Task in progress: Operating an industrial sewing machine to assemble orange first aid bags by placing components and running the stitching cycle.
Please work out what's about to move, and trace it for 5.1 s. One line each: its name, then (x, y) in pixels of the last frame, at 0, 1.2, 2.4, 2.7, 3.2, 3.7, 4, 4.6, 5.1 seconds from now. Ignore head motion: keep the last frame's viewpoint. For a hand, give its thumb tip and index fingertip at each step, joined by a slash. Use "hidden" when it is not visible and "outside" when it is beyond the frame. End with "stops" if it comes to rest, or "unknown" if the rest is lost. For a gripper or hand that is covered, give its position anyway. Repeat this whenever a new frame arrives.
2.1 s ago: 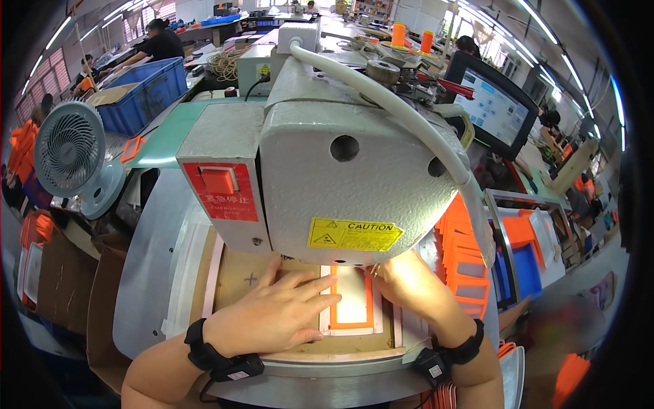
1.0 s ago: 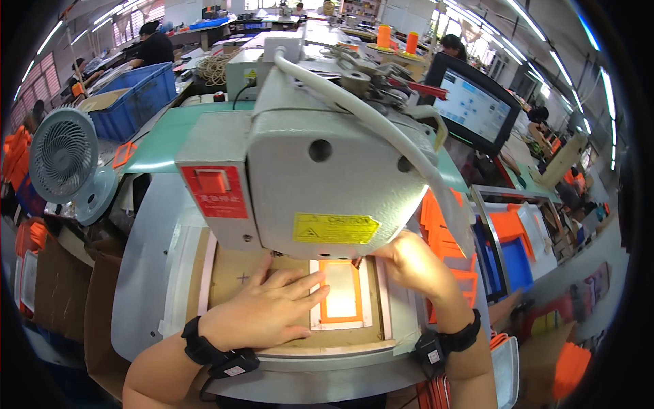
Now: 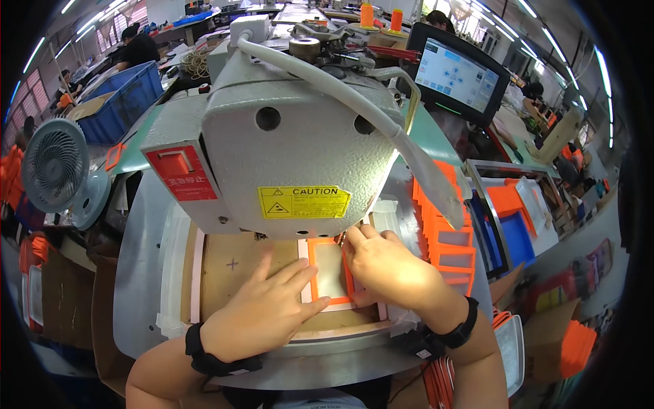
orange-framed clear window pocket: (330, 271) (329, 258) (329, 258) (329, 258) (329, 258) (329, 258) hidden hidden hidden
orange first aid case shell with silver lining: (506, 356) (491, 363) outside hidden hidden outside (259, 355) (277, 300) (279, 292)
left hand: (298, 322)/(324, 299) (278, 303)/(306, 283) (309, 408)/(307, 317) outside/(95, 369) (187, 386)/(172, 363) (205, 353)/(207, 354) (205, 313)/(197, 306) (220, 325)/(229, 316) (223, 331)/(229, 321)
right hand: (361, 300)/(356, 251) (452, 404)/(460, 399) (527, 354)/(512, 348) (424, 407)/(428, 379) (413, 408)/(430, 339) (392, 337)/(385, 332) (386, 306)/(380, 293) (377, 310)/(367, 295) (366, 324)/(363, 302)

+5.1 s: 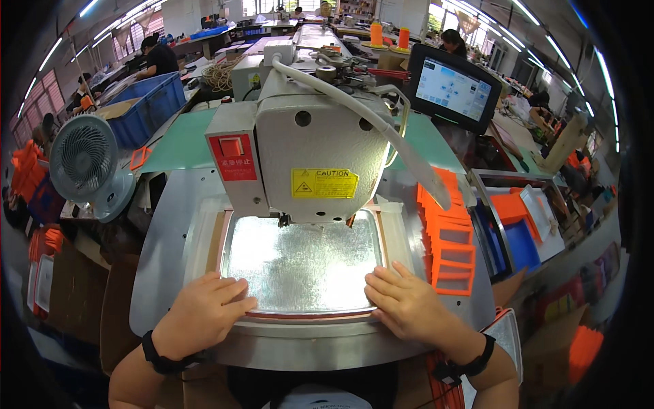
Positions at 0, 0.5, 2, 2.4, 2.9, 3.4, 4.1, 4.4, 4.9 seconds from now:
orange first aid case shell with silver lining: (301, 264) (302, 261) (314, 256) (309, 259) (315, 256) (312, 260) (304, 261) (297, 263) (278, 259)
left hand: (242, 312)/(250, 303) (283, 300)/(308, 246) (287, 321)/(312, 274) (297, 319)/(323, 273) (290, 312)/(318, 267) (291, 319)/(317, 276) (299, 321)/(329, 278) (293, 323)/(323, 278) (269, 314)/(300, 275)
right hand: (374, 312)/(372, 291) (373, 312)/(371, 290) (376, 290)/(376, 261) (384, 286)/(374, 228) (371, 276)/(370, 238) (379, 286)/(373, 233) (384, 292)/(375, 231) (381, 293)/(371, 234) (355, 288)/(354, 236)

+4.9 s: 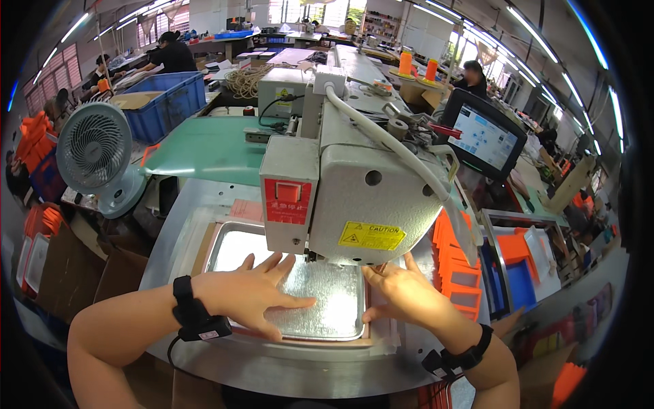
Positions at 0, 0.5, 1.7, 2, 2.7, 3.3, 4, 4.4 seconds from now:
orange first aid case shell with silver lining: (291, 286) (296, 269) (322, 269) (322, 263) (315, 287) (283, 290) (118, 290) (158, 245)
left hand: (278, 340)/(312, 304) (283, 310)/(311, 273) (321, 291)/(321, 261) (320, 287)/(317, 253) (240, 278)/(241, 240) (211, 363)/(192, 270) (120, 340)/(126, 309) (155, 297)/(159, 270)
right hand: (364, 321)/(368, 270) (363, 293)/(358, 257) (390, 274)/(382, 235) (388, 267)/(383, 233) (387, 305)/(391, 286) (353, 298)/(355, 290) (332, 309)/(333, 301) (364, 274)/(361, 272)

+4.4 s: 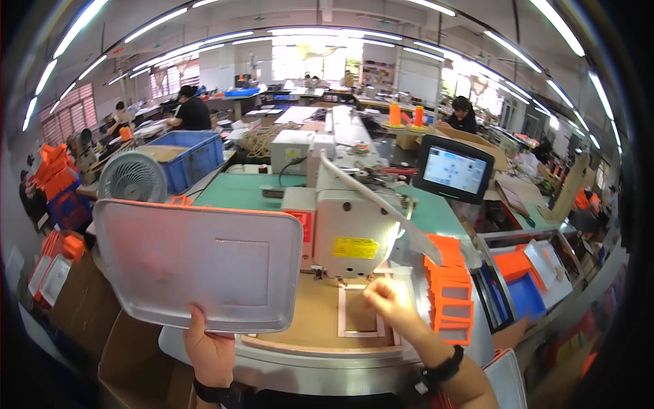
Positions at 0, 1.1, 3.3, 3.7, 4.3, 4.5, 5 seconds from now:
orange-framed clear window pocket: hidden (172, 270) (125, 369) (130, 366) hidden hidden hidden
orange first aid case shell with silver lining: (199, 266) (163, 287) (128, 349) (133, 353) (188, 352) (197, 345) (197, 345)
left hand: (194, 304)/(197, 286) (180, 300)/(203, 281) (142, 346)/(149, 326) (145, 349)/(151, 331) (178, 362)/(160, 366) (171, 348)/(162, 337) (213, 249)/(194, 233)

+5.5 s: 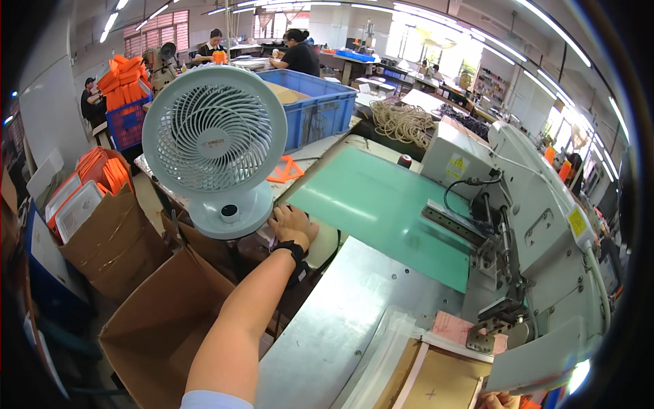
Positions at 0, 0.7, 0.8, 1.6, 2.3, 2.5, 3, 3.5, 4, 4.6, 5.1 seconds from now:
orange-framed clear window pocket: hidden hidden hidden outside outside outside (525, 400) outside (468, 401) stops
left hand: (311, 224)/(294, 213) (242, 326)/(234, 286) (236, 334)/(228, 292) outside outside outside outside/(465, 396) (426, 400)/(435, 367) outside/(458, 397) outside/(470, 395) outside/(471, 395)
right hand: (488, 397)/(485, 400) (492, 391)/(488, 392) (496, 387)/(493, 385) unknown

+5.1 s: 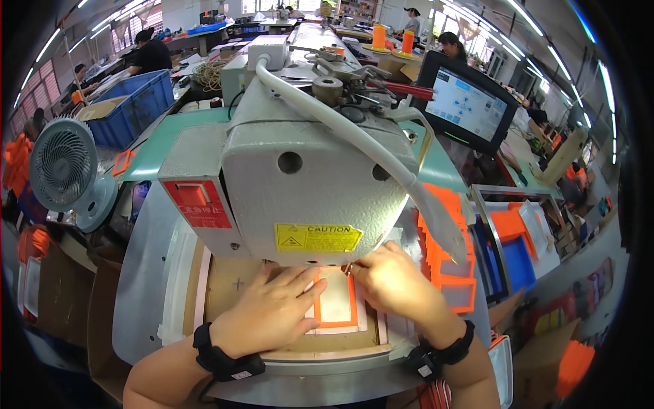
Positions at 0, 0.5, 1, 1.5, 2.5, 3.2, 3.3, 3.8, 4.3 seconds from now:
orange-framed clear window pocket: (335, 298) (333, 293) (331, 295) (326, 288) (331, 281) stops
orange first aid case shell with silver lining: (500, 368) (500, 368) (500, 368) (500, 368) (504, 388) (550, 363) (539, 347) outside (293, 331)
left hand: (312, 324)/(321, 284) (295, 334)/(330, 318) (294, 340)/(329, 322) (284, 332)/(318, 317) (290, 358)/(321, 357) outside/(419, 392) outside/(438, 375) outside (227, 348)/(244, 338)
right hand: (359, 282)/(355, 270) (359, 313)/(352, 269) (356, 315)/(352, 273) (449, 342)/(459, 326) outside outside/(539, 400) (525, 407)/(528, 390) (483, 407)/(521, 351) (392, 347)/(395, 334)

